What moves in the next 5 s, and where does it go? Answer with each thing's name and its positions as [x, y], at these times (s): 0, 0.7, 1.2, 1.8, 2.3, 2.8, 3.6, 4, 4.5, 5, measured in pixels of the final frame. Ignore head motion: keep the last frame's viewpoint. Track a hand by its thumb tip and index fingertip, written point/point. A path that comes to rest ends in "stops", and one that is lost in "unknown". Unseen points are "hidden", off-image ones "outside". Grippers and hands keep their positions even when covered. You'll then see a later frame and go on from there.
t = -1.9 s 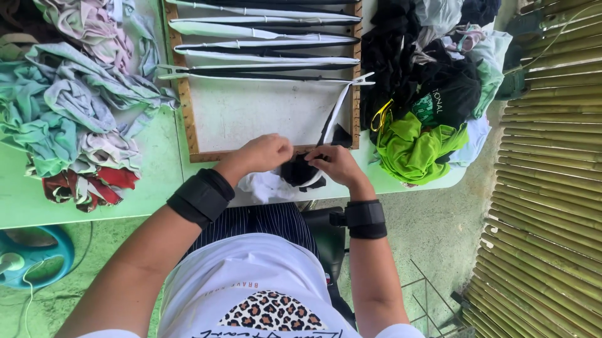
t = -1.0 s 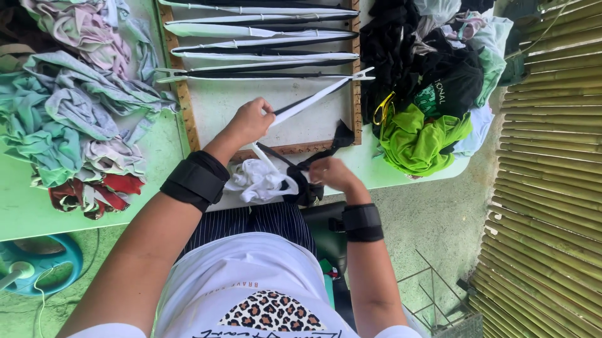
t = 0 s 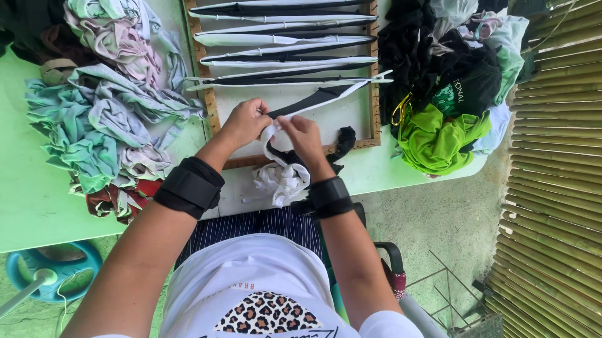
white fabric strip: [271, 150] [275, 119] [259, 143] [218, 141] [214, 112] [226, 106] [223, 95] [227, 96] [219, 98] [220, 105]
black fabric strip: [292, 150] [298, 140] [280, 136] [289, 122] [266, 147] [265, 147] [266, 146] [266, 146] [281, 152] [232, 126]
left hand: [271, 121]/[270, 115] [264, 119]/[271, 132] [251, 127]/[252, 140] [207, 91]/[204, 95] [209, 96]/[213, 103] [216, 106]/[212, 104] [207, 99]/[215, 103] [223, 109]/[218, 105] [216, 101]/[208, 100] [216, 107]/[213, 102]
right hand: [285, 117]/[281, 126] [243, 148]/[249, 144] [272, 127]/[269, 138] [284, 123]/[277, 121] [214, 120]/[220, 123] [211, 126]/[221, 130] [214, 122]/[221, 127] [216, 133]/[221, 123] [221, 121]/[223, 117] [223, 110]/[224, 102]

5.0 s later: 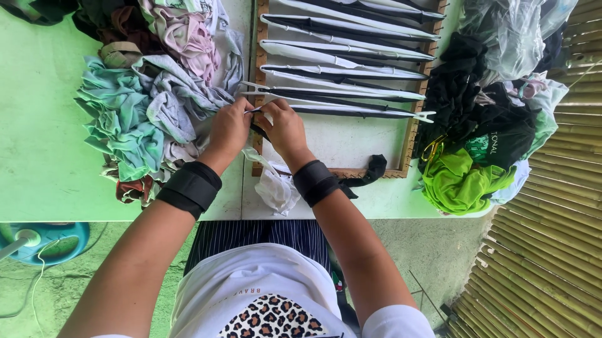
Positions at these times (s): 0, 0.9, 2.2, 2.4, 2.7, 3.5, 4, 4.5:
white fabric strip: [256, 111] [269, 117] [259, 149] [259, 151] [261, 150] [274, 157] [308, 144] [286, 158]
black fabric strip: [263, 133] [283, 154] [284, 153] [285, 154] [286, 154] [292, 159] [332, 183] [332, 184]
white clothespin: [255, 88] [255, 88] [249, 113] [252, 112] [261, 113] stops
left hand: [251, 112]/[249, 106] [261, 133]/[261, 134] [230, 113]/[240, 105] [239, 107]/[247, 105] [239, 107]/[248, 98] [280, 160]/[272, 147] [312, 187]/[308, 177] [269, 167]/[267, 153]
right hand: [259, 117]/[262, 110] [264, 119]/[270, 105] [267, 113]/[267, 109] [268, 114]/[266, 107] [267, 117]/[265, 98] [270, 130]/[274, 125] [332, 162]/[323, 136] [321, 171]/[315, 168]

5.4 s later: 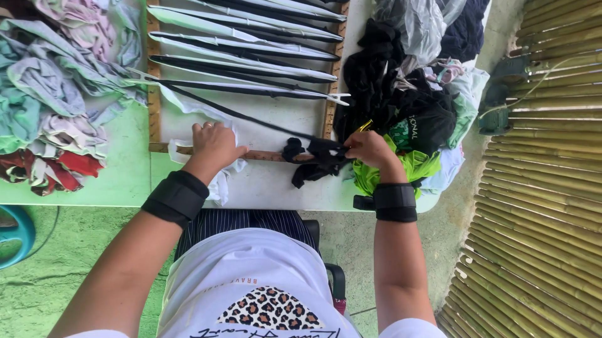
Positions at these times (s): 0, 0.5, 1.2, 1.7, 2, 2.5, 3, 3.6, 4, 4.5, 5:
white fabric strip: [212, 141] [209, 139] [225, 145] [285, 131] [293, 134] [307, 129] [310, 125] [320, 139] [318, 128] [282, 138] [297, 151]
black fabric strip: [315, 150] [331, 150] [301, 137] [331, 125] [340, 124] [357, 125] [337, 122] stops
left hand: [248, 152]/[227, 143] [271, 112]/[267, 108] [240, 147]/[236, 146] [310, 178]/[296, 140] [322, 169]/[310, 133] [314, 151]/[314, 141] [316, 154]/[313, 112] [298, 137]/[302, 134] [303, 95]/[301, 90] [288, 116]/[286, 111] [278, 143]/[282, 134]
right hand: [346, 158]/[344, 148] [381, 159]/[386, 147] [293, 139]/[299, 125] [326, 141]/[330, 124] [335, 126]/[342, 138] [361, 124]/[360, 125] [325, 131]/[318, 139] [333, 146]/[332, 135] [313, 168]/[306, 164] [282, 159]/[287, 151] [325, 176]/[326, 177]

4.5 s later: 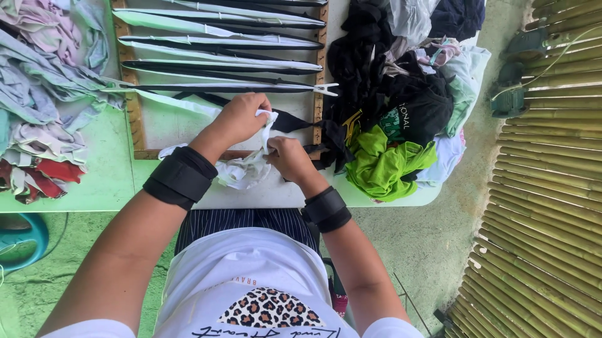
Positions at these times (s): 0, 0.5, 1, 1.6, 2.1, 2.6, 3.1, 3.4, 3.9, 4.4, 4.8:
white fabric strip: [263, 139] [282, 151] [292, 142] [303, 133] [295, 145] [289, 140] [305, 135] stops
black fabric strip: [296, 125] [296, 125] [296, 125] [290, 122] [293, 127] [295, 116] [327, 115] [327, 117] [330, 116] [331, 114] [329, 111]
left hand: [267, 116]/[266, 111] [259, 144]/[264, 134] [294, 128]/[290, 131] [276, 119]/[273, 120] [276, 123]/[275, 124] [332, 127]/[330, 122] [301, 123]/[300, 118] [306, 121]/[303, 124] [301, 133]/[304, 131] [298, 127]/[301, 126] [299, 125]/[301, 124]
right hand: [265, 160]/[270, 152] [314, 175]/[316, 176] [294, 151]/[295, 126] [322, 134]/[323, 133] [315, 146]/[316, 148] [313, 143]/[311, 137] [316, 136]/[318, 137] [321, 133]/[320, 135] [318, 125]/[322, 116] [328, 124]/[327, 116] [322, 121]/[322, 119]

